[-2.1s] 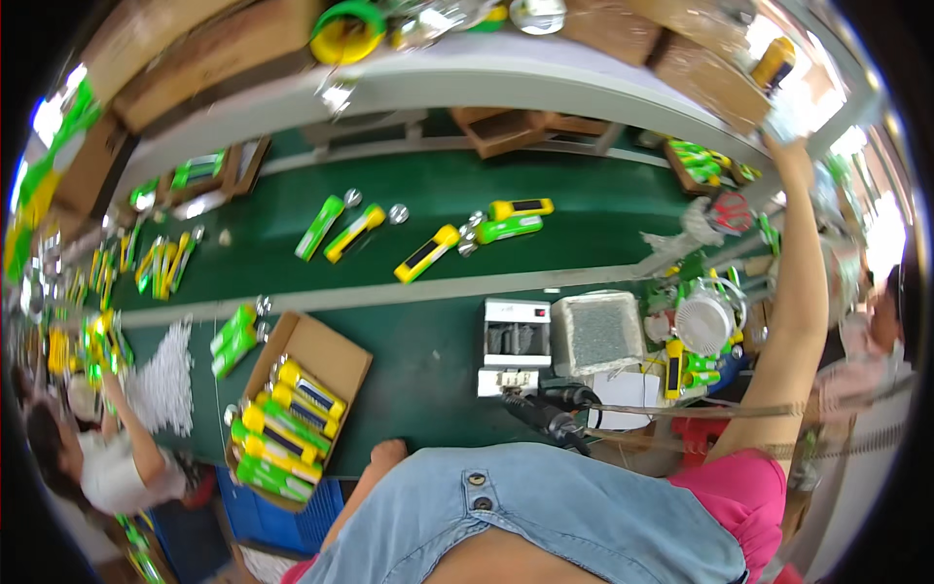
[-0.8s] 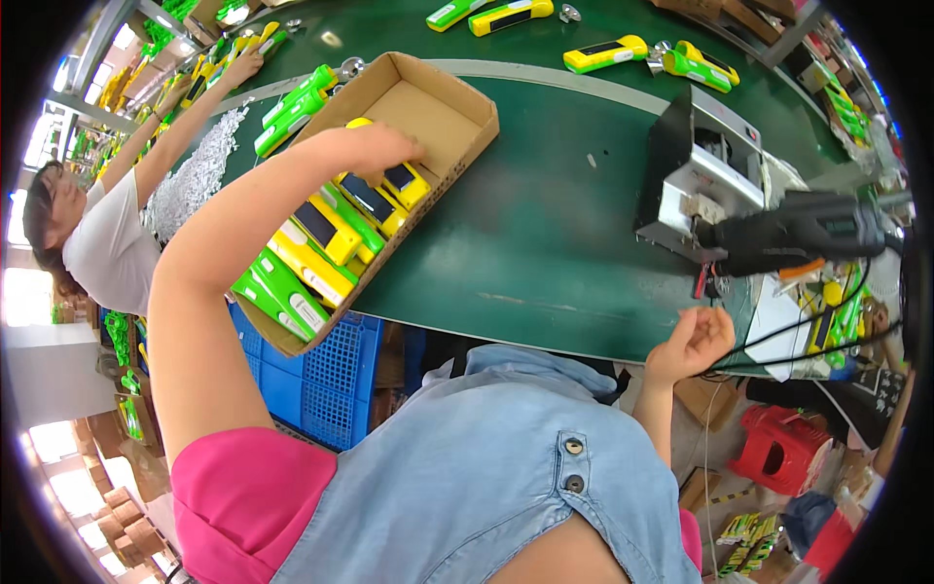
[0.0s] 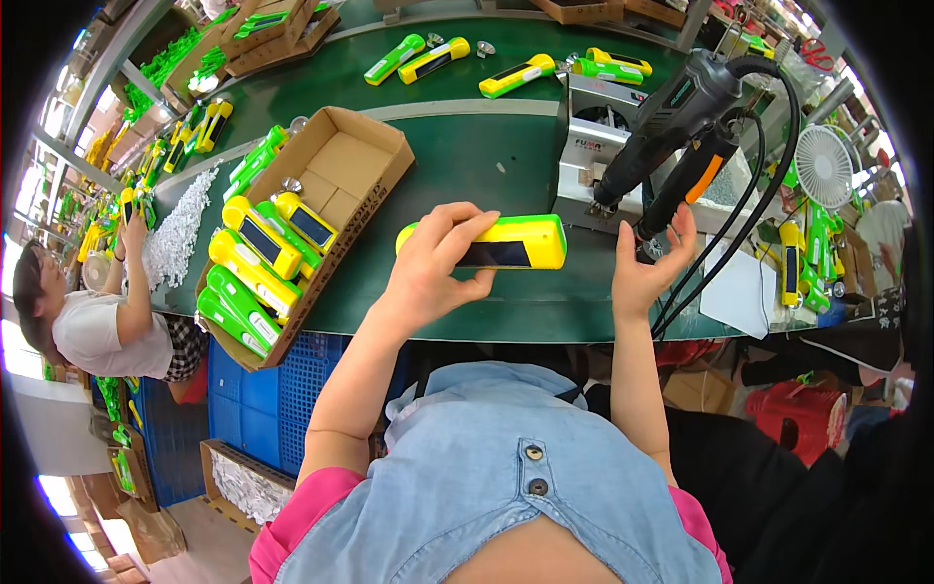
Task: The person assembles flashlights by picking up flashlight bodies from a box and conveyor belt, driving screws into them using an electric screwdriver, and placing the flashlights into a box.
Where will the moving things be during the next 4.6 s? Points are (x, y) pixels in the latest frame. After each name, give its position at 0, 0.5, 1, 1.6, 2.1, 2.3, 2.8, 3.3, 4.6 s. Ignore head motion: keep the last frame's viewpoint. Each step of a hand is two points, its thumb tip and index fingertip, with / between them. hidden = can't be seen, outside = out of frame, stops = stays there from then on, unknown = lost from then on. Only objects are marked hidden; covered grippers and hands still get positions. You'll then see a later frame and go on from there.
yellow and green solar flashlight: (485, 242) (483, 252) (487, 262) (477, 275) (476, 325) (484, 295) (502, 286) (489, 288) (490, 286)
dark gray electric screwdriver: (668, 124) (668, 124) (668, 124) (675, 120) (706, 150) (718, 171) (681, 195) (678, 188) (709, 147)
left hand: (485, 265)/(498, 215) (483, 273)/(500, 226) (487, 277)/(519, 240) (472, 249)/(435, 220) (491, 350)/(514, 297) (508, 321)/(497, 285) (536, 306)/(533, 268) (515, 311)/(511, 261) (514, 308)/(508, 268)
right hand: (627, 225)/(689, 210) (617, 224)/(665, 203) (619, 234)/(661, 211) (602, 166)/(652, 139) (644, 196)/(675, 155) (672, 218)/(699, 157) (653, 214)/(673, 156) (654, 198)/(667, 162) (676, 127)/(702, 110)

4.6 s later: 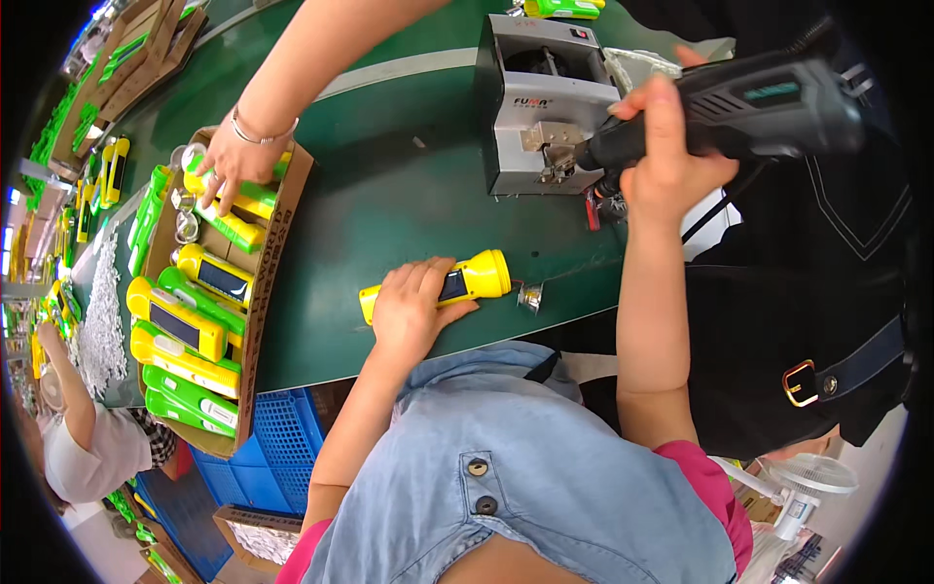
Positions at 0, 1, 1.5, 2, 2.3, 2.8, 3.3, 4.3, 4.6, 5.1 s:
yellow and green solar flashlight: (436, 288) (434, 289) (438, 287) (439, 288) (438, 287) (438, 291) (441, 287) (455, 269) stops
dark gray electric screwdriver: (722, 117) (634, 51) (626, 152) (574, 148) (573, 155) (564, 188) (610, 151) (681, 85) (667, 75) (650, 205)
left hand: (470, 304)/(452, 263) (469, 306)/(453, 265) (476, 299)/(457, 259) (475, 300)/(457, 261) (475, 300)/(457, 260) (476, 302)/(456, 258) (477, 300)/(459, 260) (489, 284)/(473, 241) stops
right hand: (661, 80)/(687, 53) (578, 43)/(599, 21) (496, 182)/(520, 105) (460, 192)/(477, 127) (452, 204)/(476, 124) (436, 239)/(455, 192) (498, 207)/(538, 78) (617, 66)/(643, 38) (610, 64)/(623, 38) (533, 231)/(560, 138)

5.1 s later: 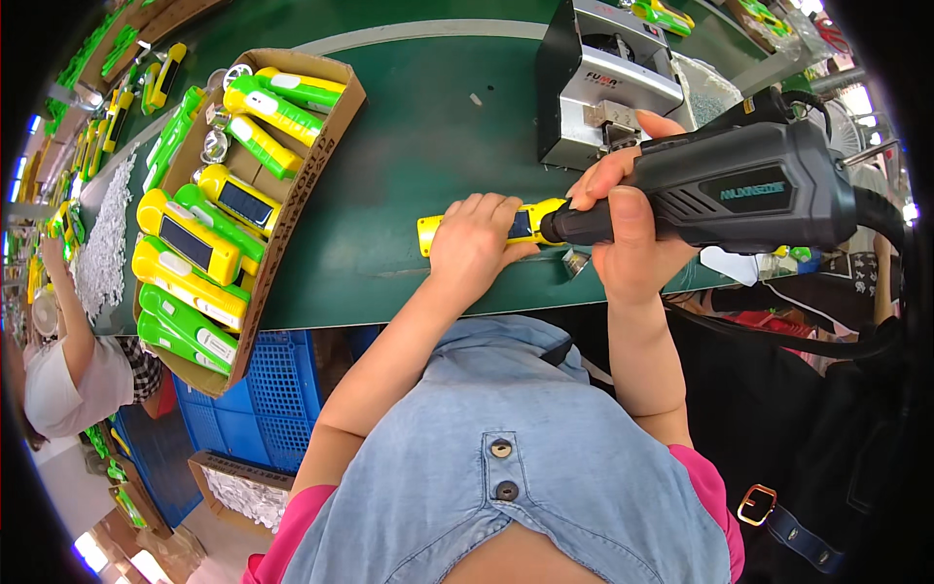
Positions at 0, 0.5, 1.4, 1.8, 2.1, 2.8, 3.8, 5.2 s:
yellow and green solar flashlight: (493, 228) (492, 229) (496, 231) (491, 230) (530, 224) (554, 225) stops
dark gray electric screwdriver: (711, 191) (690, 190) (677, 234) (659, 174) (817, 160) (749, 90) (629, 111) (762, 142)
left hand: (531, 248)/(521, 203) (531, 248)/(519, 204) (534, 252)/(522, 204) (454, 263)/(453, 207) (479, 252)/(472, 210) (505, 255)/(495, 209) stops
right hand: (615, 185)/(641, 111) (599, 184)/(635, 120) (562, 222)/(596, 172) (549, 181)/(613, 111) (768, 105)/(803, 68) (686, 61)/(721, 35) (527, 118)/(567, 51) (662, 93)/(713, 52)

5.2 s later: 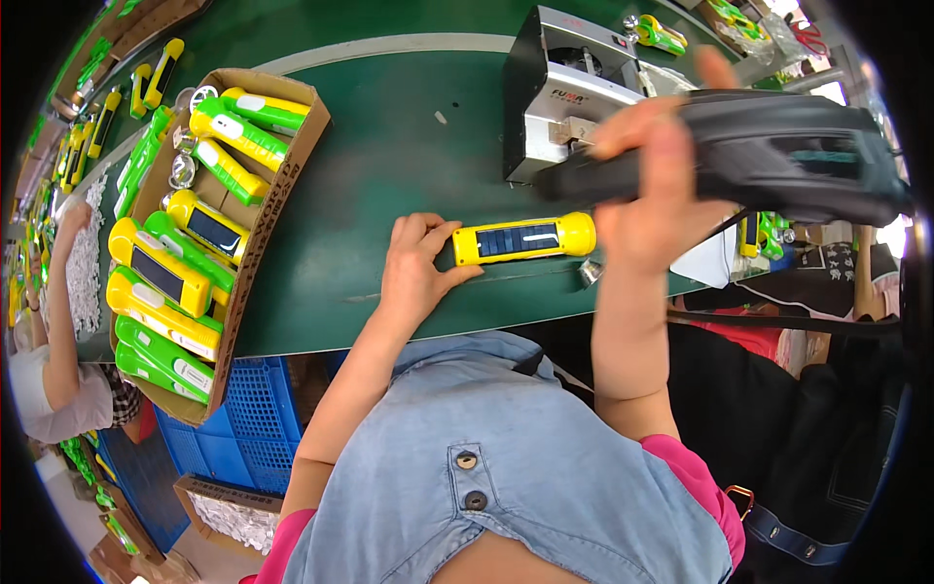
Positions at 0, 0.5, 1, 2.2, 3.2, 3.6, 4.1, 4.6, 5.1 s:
yellow and green solar flashlight: (522, 239) (527, 237) (525, 235) (529, 234) (481, 246) (474, 244) (478, 238) (500, 247) (478, 255)
dark gray electric screwdriver: (730, 161) (720, 114) (723, 119) (718, 119) (619, 229) (589, 232) (574, 249) (724, 238) (685, 331)
left hand: (472, 270)/(459, 226) (473, 270)/(458, 225) (475, 270)/(458, 226) (474, 273)/(462, 225) (476, 263)/(465, 224) (476, 262)/(466, 225) (474, 265)/(468, 229) (464, 259)/(452, 221) (405, 229)/(403, 192)
right hand: (628, 116)/(682, 69) (667, 81)/(707, 57) (673, 81)/(709, 58) (663, 86)/(702, 59) (514, 221)/(571, 132) (474, 235)/(532, 138) (460, 255)/(486, 199) (679, 222)/(727, 116) (600, 350)/(642, 254)

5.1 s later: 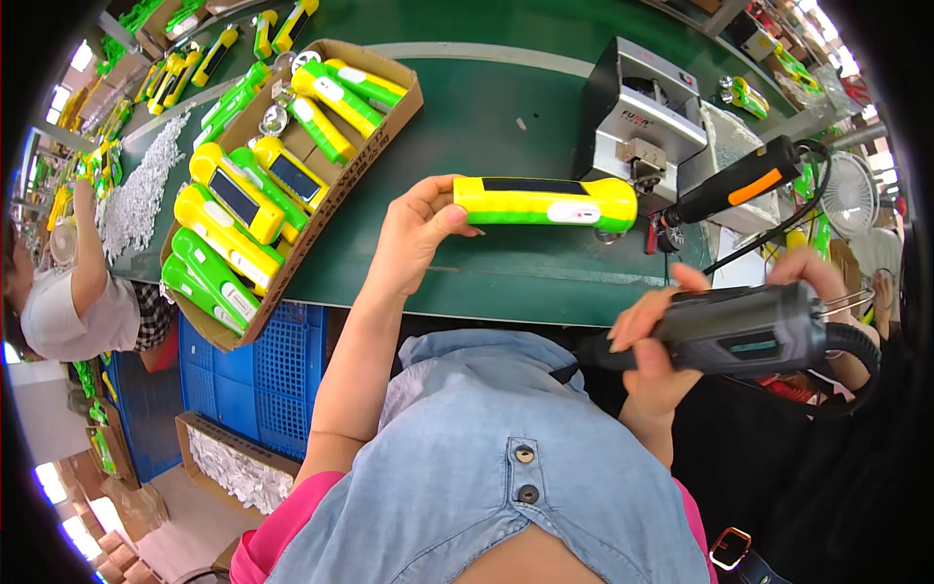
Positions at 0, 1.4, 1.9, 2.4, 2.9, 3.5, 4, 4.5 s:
yellow and green solar flashlight: (544, 203) hidden (673, 55) stops
yellow and green solar flashlight: (236, 193) (236, 195) (477, 239) (487, 255) (487, 258) (495, 253) stops
dark gray electric screwdriver: (715, 333) (742, 248) (782, 191) (769, 143) (749, 125) (719, 168) (690, 163) (679, 194)
left hand: (474, 209)/(475, 180) (235, 221)/(258, 182) (508, 273)/(531, 221) (519, 281)/(533, 228) (518, 283)/(531, 230) (528, 278)/(534, 233) stops
right hand: (634, 339)/(682, 258) (678, 235)/(719, 184) (732, 157)/(773, 142) (713, 107)/(749, 92) (699, 98)/(728, 81) (645, 155)/(674, 114) (607, 162)/(644, 123) (583, 193)/(618, 154)

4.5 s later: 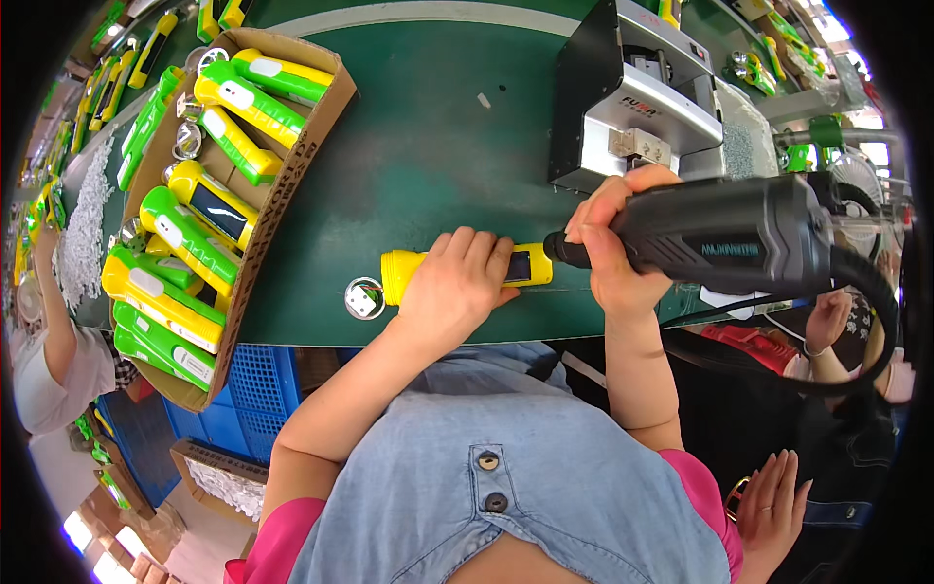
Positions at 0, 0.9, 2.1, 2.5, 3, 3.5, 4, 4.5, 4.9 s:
yellow and green solar flashlight: (467, 270) (464, 264) (465, 262) (464, 262) (466, 264) (467, 270) (470, 262) (516, 254) (514, 256)
dark gray electric screwdriver: (700, 237) (831, 208) (732, 343) (723, 331) (701, 330) (687, 359) (814, 342) (817, 181) (803, 172)
left hand: (507, 292)/(508, 240) (500, 282)/(507, 239) (504, 280)/(509, 237) (504, 281)/(508, 239) (503, 284)/(510, 240) (505, 291)/(511, 244) (510, 283)/(517, 238) (483, 284)/(483, 225) (474, 281)/(475, 230)
right hand: (576, 221)/(625, 170) (792, 151)/(829, 125) (649, 295)/(725, 217) (644, 290)/(715, 214) (606, 290)/(693, 213) (584, 307)/(640, 274) (796, 291)/(862, 236) (762, 132)/(803, 116) (754, 120)/(756, 129)

